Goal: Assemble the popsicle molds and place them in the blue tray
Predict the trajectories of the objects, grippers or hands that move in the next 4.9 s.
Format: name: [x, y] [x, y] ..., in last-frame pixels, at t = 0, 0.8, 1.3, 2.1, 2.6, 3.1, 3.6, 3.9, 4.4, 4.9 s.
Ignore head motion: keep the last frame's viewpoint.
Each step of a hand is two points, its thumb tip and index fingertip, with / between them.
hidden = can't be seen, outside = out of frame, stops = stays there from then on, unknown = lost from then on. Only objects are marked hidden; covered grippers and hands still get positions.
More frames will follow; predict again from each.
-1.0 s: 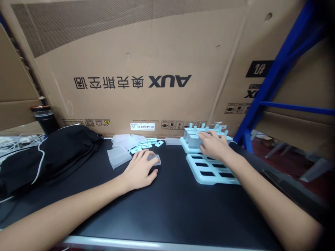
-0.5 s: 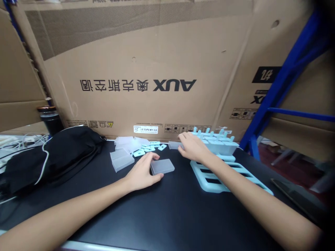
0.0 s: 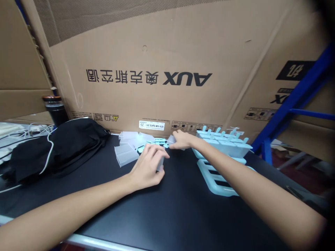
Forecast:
clear popsicle mold: [160, 162] [153, 154] stops
clear popsicle mold: [172, 140] [184, 161] [186, 160] [186, 171] [182, 173] [176, 176] [176, 176] [174, 176] [181, 174] [173, 171]
blue slotted mold lid: hidden [179, 172] [178, 176] [176, 189] [178, 184] [176, 184] [176, 184] [175, 184] [167, 175] [161, 164]
left hand: [161, 166]/[168, 159] [173, 183]/[176, 170] [174, 189]/[178, 183] [172, 188]/[174, 186] [174, 192]/[172, 177] [170, 189]/[170, 174] [172, 189]/[169, 174] [171, 189]/[169, 174] [170, 176]/[167, 164] [171, 169]/[163, 157]
right hand: [170, 148]/[174, 139] [192, 169]/[183, 164] [193, 161]/[185, 156] [197, 172]/[190, 169] [195, 174]/[188, 171] [186, 176]/[176, 173] [182, 178]/[175, 175] [180, 181]/[171, 174] [149, 145]/[146, 144] [153, 146]/[150, 144]

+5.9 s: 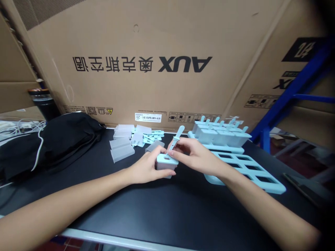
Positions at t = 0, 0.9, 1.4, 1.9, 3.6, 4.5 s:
clear popsicle mold: [154, 146] [154, 146] [154, 146] [154, 146] [165, 152] [186, 157]
clear popsicle mold: [166, 169] [189, 167] [248, 151] hidden [247, 148] [247, 148]
blue slotted mold lid: [167, 160] [192, 154] [259, 144] hidden [252, 141] [252, 141]
blue popsicle stick: [175, 139] [195, 147] [267, 138] hidden [256, 136] [256, 136]
left hand: [175, 175]/[169, 157] [175, 181]/[174, 166] [172, 179]/[174, 173] [172, 178]/[174, 174] [161, 162]/[165, 156] [161, 158]/[157, 154]
right hand: [166, 153]/[170, 156] [196, 160]/[187, 151] [259, 146]/[255, 140] unknown

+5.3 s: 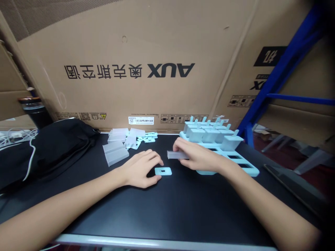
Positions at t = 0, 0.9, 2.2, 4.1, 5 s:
clear popsicle mold: [177, 155] [163, 163] [158, 155] [212, 144] [214, 144]
clear popsicle mold: [117, 156] [117, 156] [117, 156] [117, 156] [118, 149]
blue slotted mold lid: [163, 171] [163, 174] [144, 152] [216, 137] [216, 138]
blue popsicle stick: hidden hidden [149, 128] [219, 130] [220, 133]
left hand: [160, 178]/[163, 167] [162, 177]/[158, 161] [154, 158]/[147, 144] [161, 171]/[161, 163] [134, 151]/[128, 152]
right hand: [184, 159]/[179, 154] [169, 167]/[155, 152] [155, 137]/[153, 132] [221, 135]/[217, 137] unknown

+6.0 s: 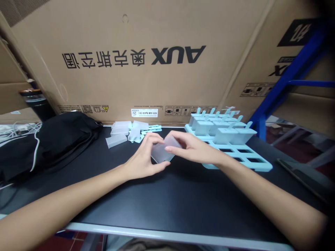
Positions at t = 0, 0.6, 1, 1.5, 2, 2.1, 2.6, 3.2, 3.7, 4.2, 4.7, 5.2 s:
clear popsicle mold: [164, 151] [175, 146] [170, 149] [167, 150] [151, 134] [151, 134] [143, 134] [152, 141] [161, 159] [163, 161] [195, 144] [207, 136]
blue slotted mold lid: hidden [170, 158] [169, 159] [166, 160] [154, 143] [154, 144] [155, 141] [165, 140] [165, 148] [163, 149] [201, 132] [212, 127]
blue popsicle stick: hidden hidden hidden hidden hidden hidden [171, 136] [179, 132] [177, 136] [170, 135] [206, 125] [220, 123]
left hand: [167, 162]/[163, 143] [166, 162]/[162, 146] [165, 163]/[163, 149] [165, 163]/[163, 153] [153, 146]/[152, 133] [153, 147]/[152, 132] [153, 143]/[148, 132] [152, 139]/[141, 138] [164, 166]/[161, 146] [168, 167]/[166, 151] [170, 171]/[168, 163] [167, 172]/[167, 172]
right hand: [168, 150]/[169, 147] [176, 146]/[169, 135] [171, 150]/[163, 140] [167, 154]/[161, 144] [158, 132]/[155, 130] [159, 132]/[156, 130] [179, 138]/[168, 134] [169, 141]/[174, 138] [166, 145]/[167, 141] [164, 149]/[164, 146] [204, 139]/[199, 133] [218, 133]/[215, 128]

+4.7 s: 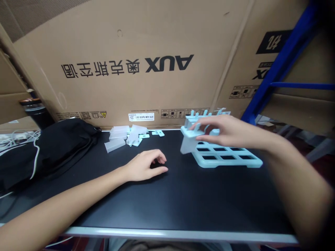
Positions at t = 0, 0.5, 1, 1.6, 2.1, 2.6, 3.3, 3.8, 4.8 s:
clear popsicle mold: [188, 144] [200, 137] stops
clear popsicle mold: hidden hidden [134, 138] [129, 135] [145, 139] [149, 141] [145, 136] [145, 138] hidden
clear popsicle mold: [139, 130] [139, 130] [139, 130] [139, 130] [139, 130] [141, 132] [148, 116] [155, 132] [154, 151]
blue slotted mold lid: [193, 132] [204, 128] [204, 129] [202, 130] stops
blue popsicle stick: [197, 126] [211, 124] hidden hidden [204, 125] stops
blue slotted mold lid: hidden hidden hidden hidden hidden [157, 141] [157, 141] [157, 141] [161, 157]
blue slotted mold lid: hidden hidden [137, 143] [145, 147] [150, 149] [153, 148] [153, 148] [153, 148] [151, 152]
left hand: [167, 171]/[165, 164] [164, 172]/[164, 172] [164, 172]/[163, 172] [148, 150]/[145, 147] [149, 152]/[149, 146] [144, 149]/[150, 143] [145, 144]/[143, 141] [148, 145]/[145, 136] [153, 154]/[155, 145]
right hand: [196, 139]/[192, 134] [210, 132]/[207, 129] [210, 130]/[202, 130] [183, 128]/[183, 125] [160, 137]/[158, 136] [144, 140]/[139, 135] [155, 124]/[154, 120] [158, 137]/[159, 133] [167, 155]/[166, 151]

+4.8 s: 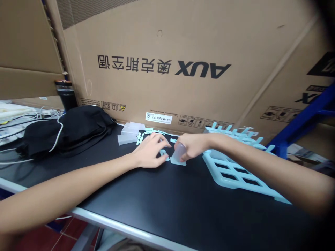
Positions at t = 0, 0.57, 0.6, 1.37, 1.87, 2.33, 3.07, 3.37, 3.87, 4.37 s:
clear popsicle mold: [179, 153] [177, 160] [178, 160] [175, 126] [165, 130] [171, 126] [173, 130] [186, 143] [183, 151] [189, 156]
blue slotted mold lid: [178, 162] [178, 169] [178, 169] [170, 134] [159, 130] [165, 126] [168, 145] [182, 151] [181, 156] [184, 157]
blue popsicle stick: hidden hidden hidden hidden hidden hidden [190, 170] [187, 166] [181, 161] [185, 160]
left hand: [167, 157]/[170, 148] [173, 172]/[170, 165] [174, 172]/[171, 165] [158, 146]/[157, 145] [158, 148]/[158, 145] [160, 148]/[159, 143] [170, 139]/[169, 135] [175, 146]/[172, 140] [174, 152]/[164, 144] [173, 153]/[161, 146]
right hand: [183, 161]/[181, 157] [182, 169]/[180, 164] [182, 169]/[180, 164] [174, 136]/[175, 134] [163, 137]/[169, 137] [173, 133]/[180, 135] [188, 173]/[191, 175] [185, 162]/[180, 170] [180, 162]/[182, 173] [186, 165]/[187, 170]

